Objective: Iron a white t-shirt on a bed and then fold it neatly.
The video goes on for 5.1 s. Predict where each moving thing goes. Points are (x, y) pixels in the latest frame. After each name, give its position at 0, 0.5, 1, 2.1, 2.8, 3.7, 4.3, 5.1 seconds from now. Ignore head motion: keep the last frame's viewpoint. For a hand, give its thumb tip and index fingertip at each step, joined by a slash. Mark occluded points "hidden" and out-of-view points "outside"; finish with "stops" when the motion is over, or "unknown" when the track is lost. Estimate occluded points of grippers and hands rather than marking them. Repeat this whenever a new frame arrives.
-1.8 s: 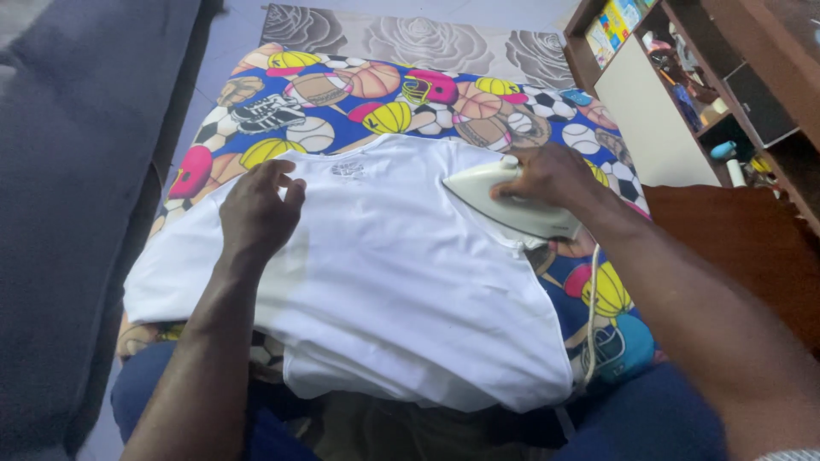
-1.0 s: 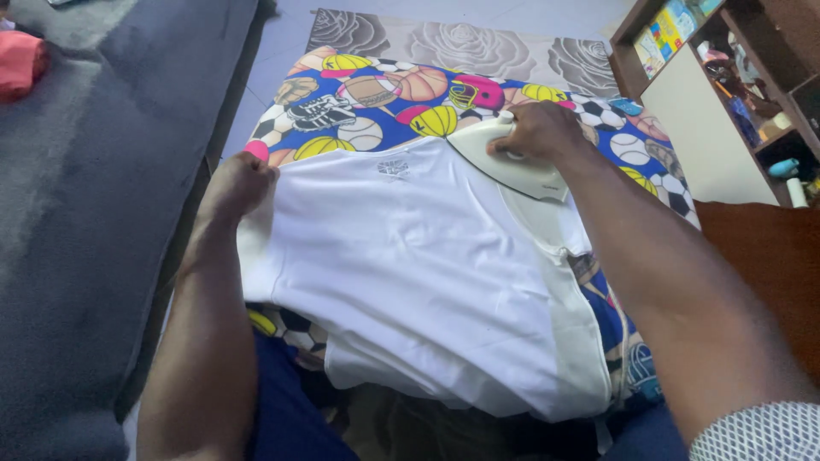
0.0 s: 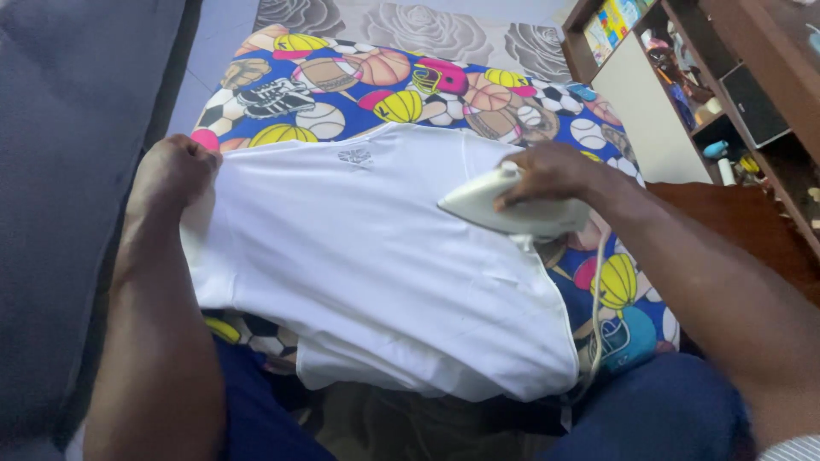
white t-shirt: (378, 256) (380, 251) (387, 264) (381, 251) (391, 260) (391, 253) (401, 245) (397, 255)
white electric iron: (515, 205) (525, 155) (491, 187) (537, 163) (444, 144) (555, 207) (624, 212) (741, 225)
left hand: (221, 158)/(207, 167) (220, 155)/(211, 166) (226, 163)/(212, 164) (217, 157)/(208, 163) (238, 161)/(228, 166) (249, 145)/(230, 138) (484, 278)/(482, 229) (397, 241)/(393, 212)
right hand: (500, 207)/(501, 177) (503, 154)/(522, 126) (467, 187)/(480, 151) (513, 162)/(535, 134) (422, 149)/(434, 116) (532, 203)/(550, 174) (602, 199)/(627, 180) (737, 217)/(772, 235)

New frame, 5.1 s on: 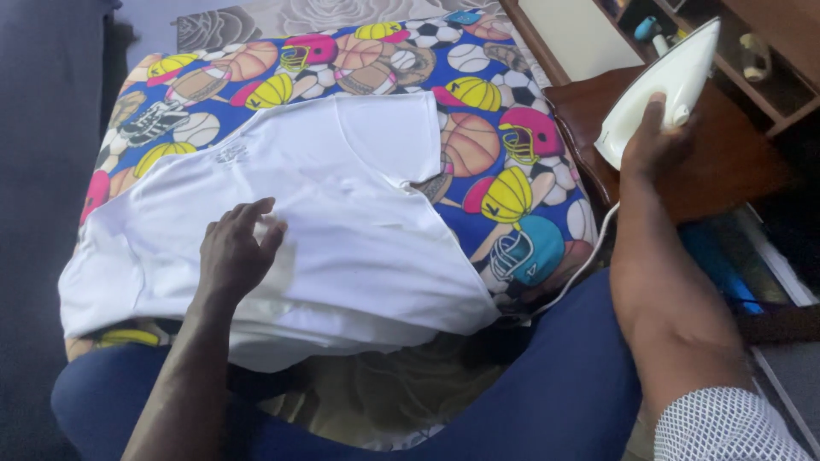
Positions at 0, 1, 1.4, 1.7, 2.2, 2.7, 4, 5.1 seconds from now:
white t-shirt: (288, 237) (325, 247) (301, 246) (380, 198) (365, 164) (350, 146) (345, 141) (348, 152)
white electric iron: (656, 102) (662, 142) stops
left hand: (282, 225)/(272, 199) (333, 110)/(320, 77) (217, 83)/(223, 75) unknown
right hand: (650, 96)/(699, 101) (459, 286)/(485, 281) (473, 341)/(468, 302) (559, 132)/(568, 126) (499, 95)/(521, 76) (542, 194)/(574, 192) (542, 145)/(556, 143) (537, 139)/(556, 127)

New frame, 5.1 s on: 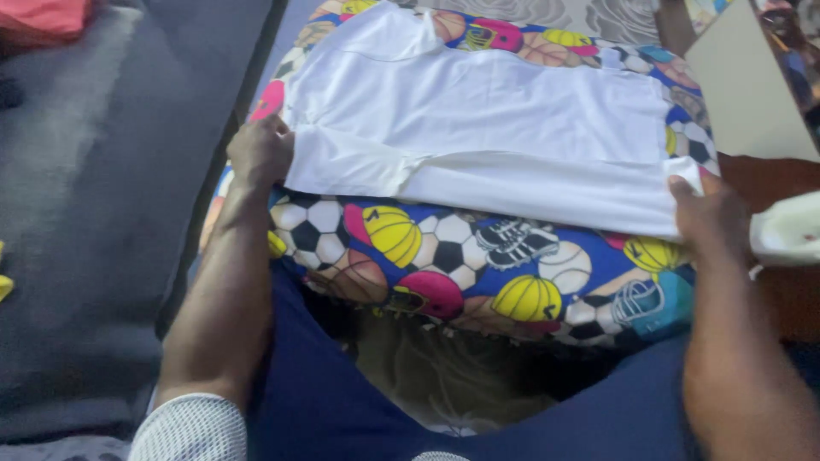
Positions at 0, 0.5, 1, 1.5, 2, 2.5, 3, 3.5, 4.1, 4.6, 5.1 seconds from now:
white t-shirt: (474, 128) (470, 117) (484, 117) (482, 119) (485, 120) (486, 118) (487, 116) (488, 135) (484, 151) (467, 167) (465, 160)
left hand: (291, 133)/(280, 125) (296, 149)/(322, 125) (318, 103)/(317, 103) (339, 128)/(349, 87) (383, 136)/(383, 128) (291, 165)/(308, 144) (311, 150)/(324, 152) (324, 40)/(324, 21) (348, 20)/(347, 18) (313, 133)/(310, 96) (311, 67)/(297, 62)
right hand: (673, 178)/(693, 174) (690, 160)/(703, 147) (374, 175)/(387, 129) (422, 94)/(418, 88) (415, 89)/(413, 120) (397, 142)/(430, 113) (403, 142)/(420, 117) (508, 63)/(507, 57) (650, 111)/(661, 101) (634, 158)/(644, 118) (658, 135)/(657, 124)

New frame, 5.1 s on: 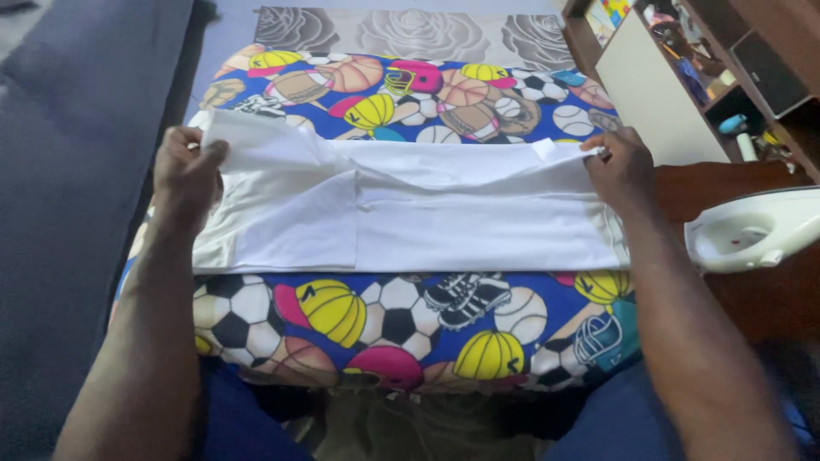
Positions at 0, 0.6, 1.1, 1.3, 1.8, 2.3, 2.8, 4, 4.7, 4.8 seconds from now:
white t-shirt: (410, 205) (409, 214) (409, 211) (405, 208) (388, 207) (390, 209) (408, 212) (397, 206) stops
left hand: (225, 144)/(208, 141) (212, 235)/(232, 213) (188, 143)/(205, 170) (207, 146)/(203, 157) (177, 143)/(182, 143) (181, 129)/(190, 130) (240, 150)/(238, 150) (326, 152)/(326, 149) (328, 141)/(326, 139) (332, 142)/(329, 142)
right hand: (589, 156)/(586, 146) (601, 189)/(594, 168) (358, 183)/(362, 156) (321, 227)/(320, 200) (246, 260)/(249, 234) (244, 215)/(248, 212) (307, 158)/(315, 140) (324, 223)/(342, 220) (331, 226)/(347, 218) (331, 227)/(343, 222)

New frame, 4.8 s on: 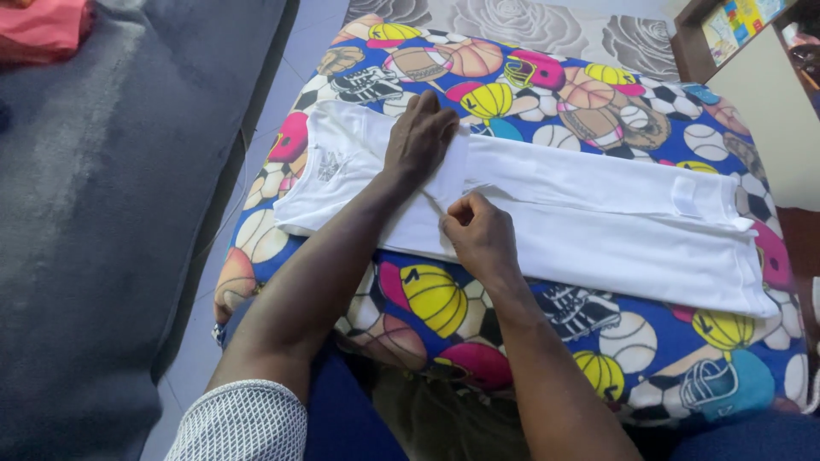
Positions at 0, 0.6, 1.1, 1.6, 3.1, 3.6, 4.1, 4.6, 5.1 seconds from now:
white t-shirt: (523, 209) (529, 217) (494, 206) (496, 205) (446, 198) (447, 202) (391, 190) (379, 171) (375, 177)
left hand: (456, 126)/(454, 126) (412, 151)/(388, 111) (462, 176)/(448, 129) (458, 206)/(456, 160) (473, 174)/(470, 152) (505, 234)/(506, 205) (398, 103)/(439, 118) (340, 133)/(330, 134) (333, 146)/(308, 117)
right hand: (442, 218)/(454, 215) (418, 175)/(449, 137) (732, 219)/(755, 232) (711, 210)/(735, 222) (583, 181)/(606, 189) (586, 203)/(579, 199) (421, 132)/(436, 116) (398, 174)/(412, 142) (372, 191)/(404, 147)

